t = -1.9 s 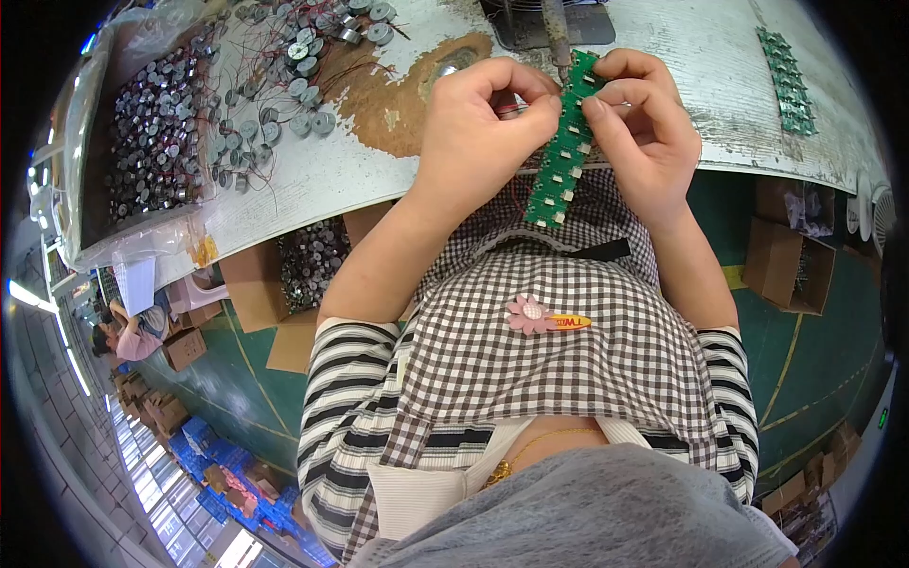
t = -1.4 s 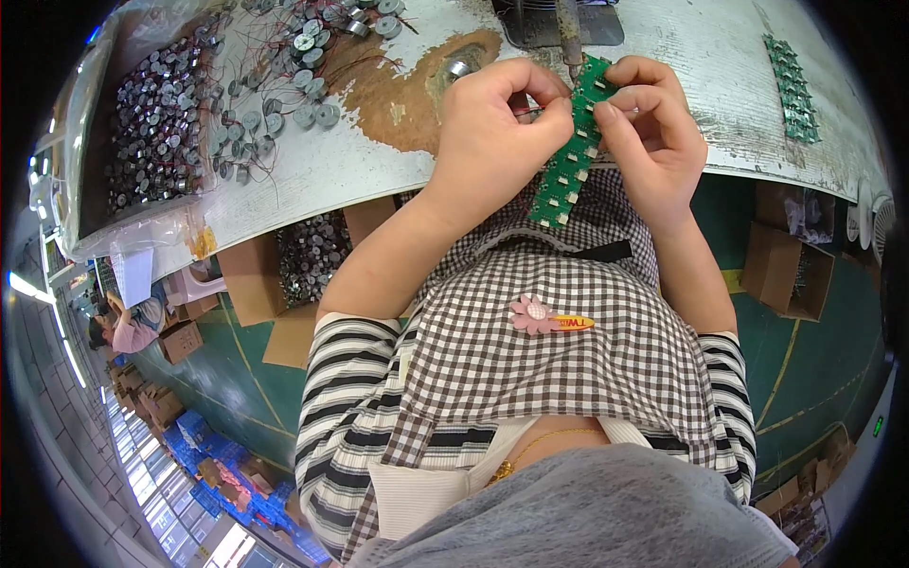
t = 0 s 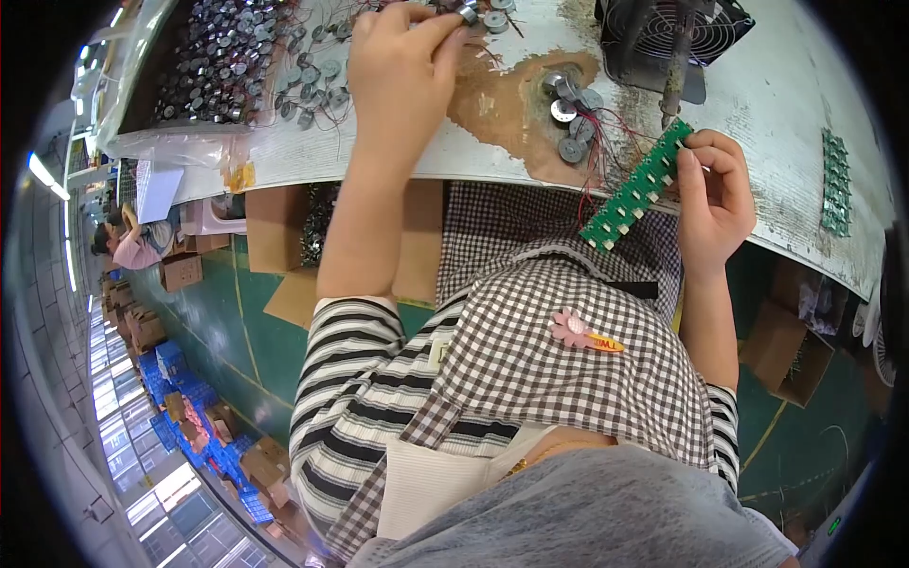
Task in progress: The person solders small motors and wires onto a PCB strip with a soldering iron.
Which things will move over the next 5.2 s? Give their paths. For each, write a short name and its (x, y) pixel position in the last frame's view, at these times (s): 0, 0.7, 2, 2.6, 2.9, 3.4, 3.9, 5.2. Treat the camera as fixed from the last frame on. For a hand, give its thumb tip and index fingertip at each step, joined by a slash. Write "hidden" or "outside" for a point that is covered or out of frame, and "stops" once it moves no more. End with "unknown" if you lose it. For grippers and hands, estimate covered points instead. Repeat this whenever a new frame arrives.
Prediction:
green PCB strip: (638, 185) (640, 183) (630, 191) (628, 192) (622, 193) (621, 196) (621, 195) (543, 180)
bunch of small wired motors: (571, 114) (571, 114) (571, 114) (571, 114) (571, 114) (571, 114) (571, 114) (515, 197)
left hand: (454, 15)/(448, 12) outside (639, 136)/(634, 133) (641, 142)/(636, 142) (639, 134)/(631, 137) (644, 136)/(636, 134) (547, 173)/(568, 151) (488, 106)/(505, 120)
right hand: (684, 153)/(691, 153) (676, 153)/(685, 150) (668, 154)/(678, 151) (673, 158)/(683, 159) (664, 152)/(675, 152) (665, 156)/(677, 155) (668, 156)/(679, 154) (550, 147)/(551, 127)

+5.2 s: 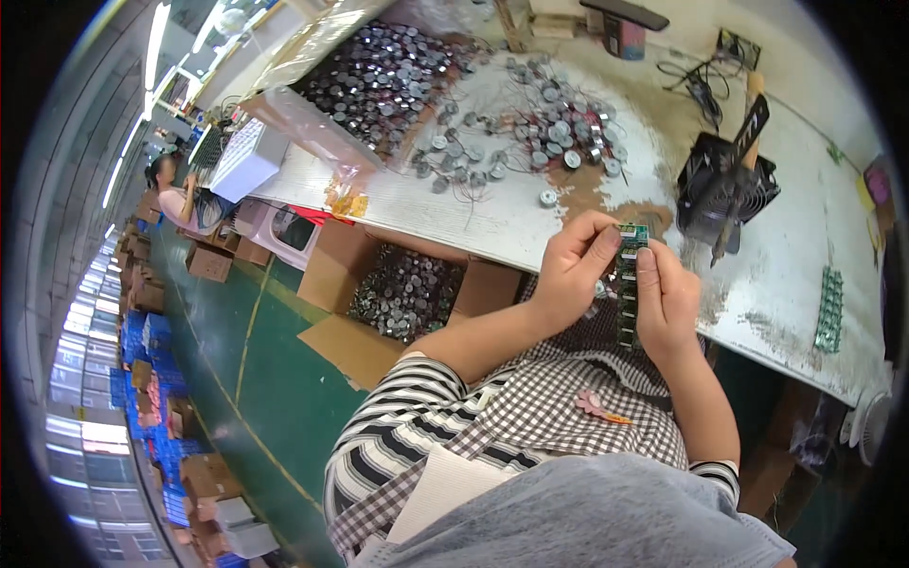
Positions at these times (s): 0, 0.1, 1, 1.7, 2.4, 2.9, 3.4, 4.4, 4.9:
green PCB strip: (629, 281) (612, 276) (605, 249) (607, 218) (602, 231) (359, 237) hidden hidden hidden
green PCB strip: (829, 310) (829, 310) (829, 310) (829, 310) (829, 310) (829, 310) (829, 300) (705, 285) (689, 285)
bunch of small wired motors: (601, 294) (587, 291) (583, 289) (596, 284) (586, 314) hidden hidden hidden hidden
left hand: (608, 222)/(613, 235) (601, 219)/(606, 231) (596, 211)/(608, 223) (594, 210)/(607, 223) (596, 249)/(604, 263) (376, 243)/(386, 236) (430, 208)/(405, 195) (691, 315)/(680, 319) (672, 274)/(661, 269)
right hand: (642, 259)/(643, 247) (622, 250)/(621, 245) (615, 227)/(619, 231) (621, 234)/(625, 233) (620, 251)/(617, 255) (601, 303)/(602, 288) (820, 326)/(828, 322) (704, 322)/(706, 311) (699, 316)/(696, 310)

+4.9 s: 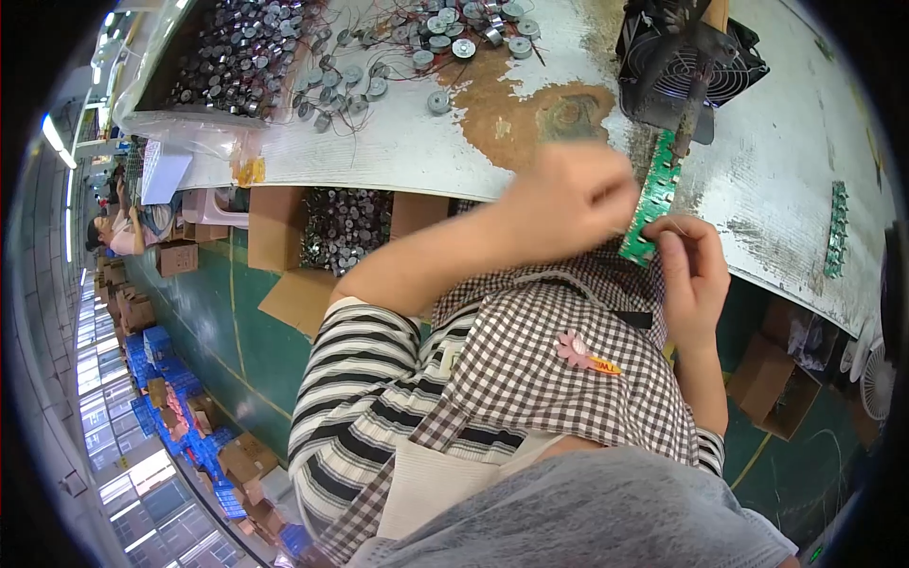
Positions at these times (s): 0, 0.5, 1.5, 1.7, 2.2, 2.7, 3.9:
green PCB strip: (653, 196) (719, 174) (711, 166) (715, 164) (721, 164) (723, 152) (713, 163)
left hand: (625, 188)/(610, 180) (506, 85)/(508, 41) outside (588, 103)/(590, 94) (651, 189)/(647, 182) (661, 181)/(657, 174) (647, 185)/(641, 185)
right hand: (669, 237)/(665, 229) (722, 213)/(730, 217) (695, 190)/(699, 187) (704, 200)/(705, 201) (689, 214)/(699, 215) (684, 200)/(695, 204) (672, 212)/(685, 219)

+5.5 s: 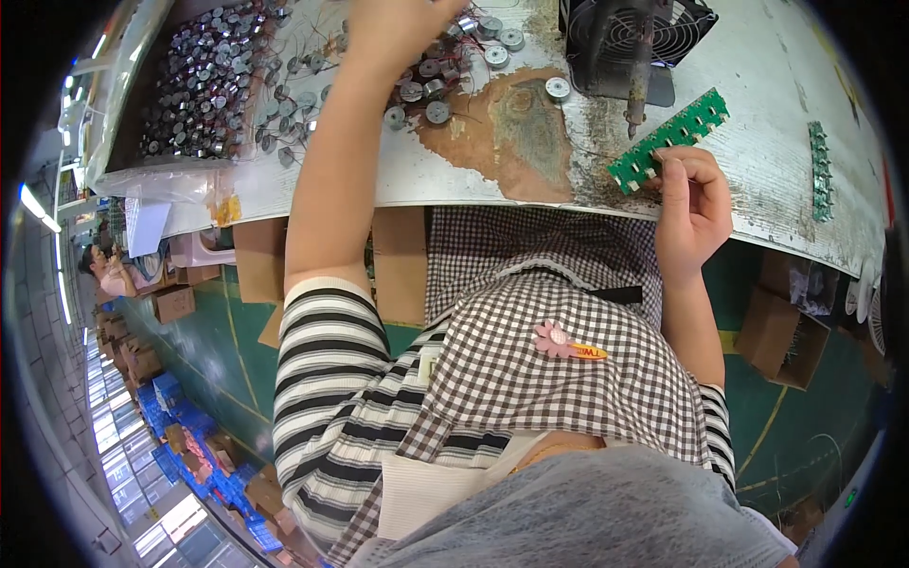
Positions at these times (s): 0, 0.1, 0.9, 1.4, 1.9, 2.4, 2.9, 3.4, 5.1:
left hand: outside (471, 13)/(460, 12) (584, 148)/(585, 151) (611, 152)/(608, 149) (613, 150)/(609, 149) (616, 146)/(608, 151) (616, 139)/(607, 144) (619, 166)/(610, 161) (613, 153)/(607, 151)
right hand: (670, 164)/(671, 167) (669, 162)/(671, 165) (640, 169)/(649, 169) (647, 169)/(659, 171) (646, 170)/(659, 171) (647, 173)/(657, 175) (646, 159)/(657, 159) (664, 173)/(673, 172) (650, 169)/(660, 168)

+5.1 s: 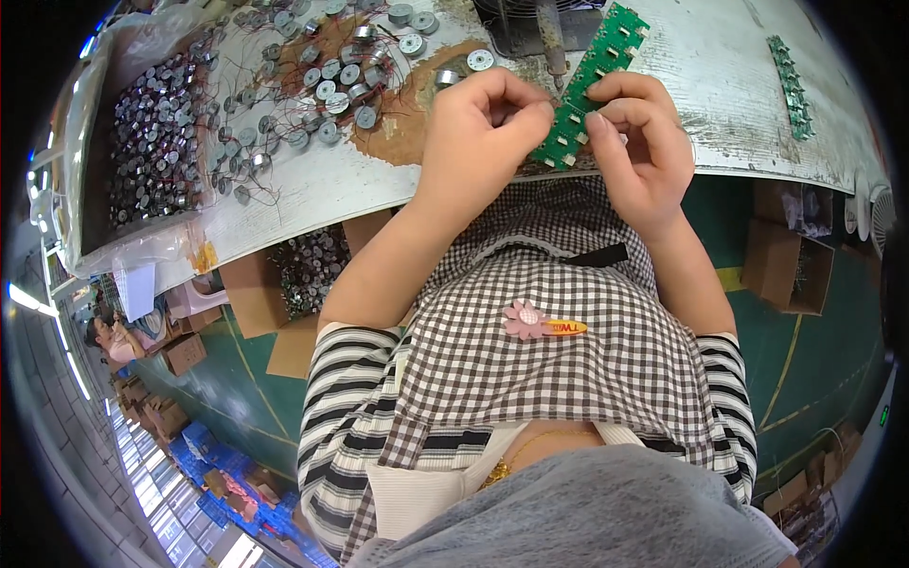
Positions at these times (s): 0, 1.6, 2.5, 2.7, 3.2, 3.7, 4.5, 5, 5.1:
green PCB strip: (591, 85) (585, 84) (587, 107) (574, 106) (579, 106) (569, 103) (575, 100) (574, 108) (575, 108)
left hand: (547, 113)/(542, 112) (547, 105)/(541, 102) (515, 80)/(515, 63) outside outside (510, 116)/(511, 120) (535, 107)/(539, 114) (538, 118)/(541, 116) (536, 117)/(540, 116)
right hand: (593, 119)/(603, 116) (583, 109)/(593, 106) (612, 106)/(617, 100) (608, 99)/(608, 100) (606, 100)/(607, 103) (593, 110)/(604, 110) (583, 108)/(593, 105) (583, 122)/(594, 118) (586, 126)/(599, 121)

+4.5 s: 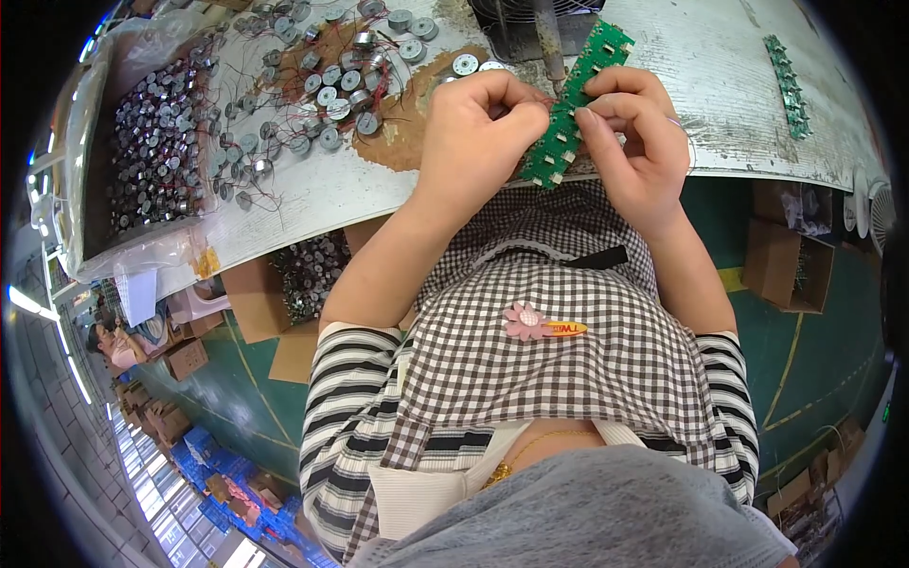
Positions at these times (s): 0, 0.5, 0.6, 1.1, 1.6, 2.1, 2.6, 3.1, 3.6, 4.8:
green PCB strip: (575, 105) (574, 113) (574, 113) (571, 110) (577, 117) (576, 134) (575, 129) (574, 134) (571, 127) (568, 120)
left hand: (535, 113)/(540, 119) (538, 124)/(542, 121) (537, 123)/(541, 121) (535, 108)/(536, 106) (543, 116)/(541, 120) (364, 6)/outside outside outside (450, 100)/(455, 80) (543, 100)/(537, 108)
right hand: (583, 114)/(593, 110) (583, 127)/(594, 123) (586, 131)/(599, 126) (579, 116)/(590, 111) (584, 124)/(594, 117) (617, 106)/(618, 107) (610, 101)/(611, 104) (613, 105)/(614, 107) (586, 111)/(596, 108) (579, 113)/(590, 110)

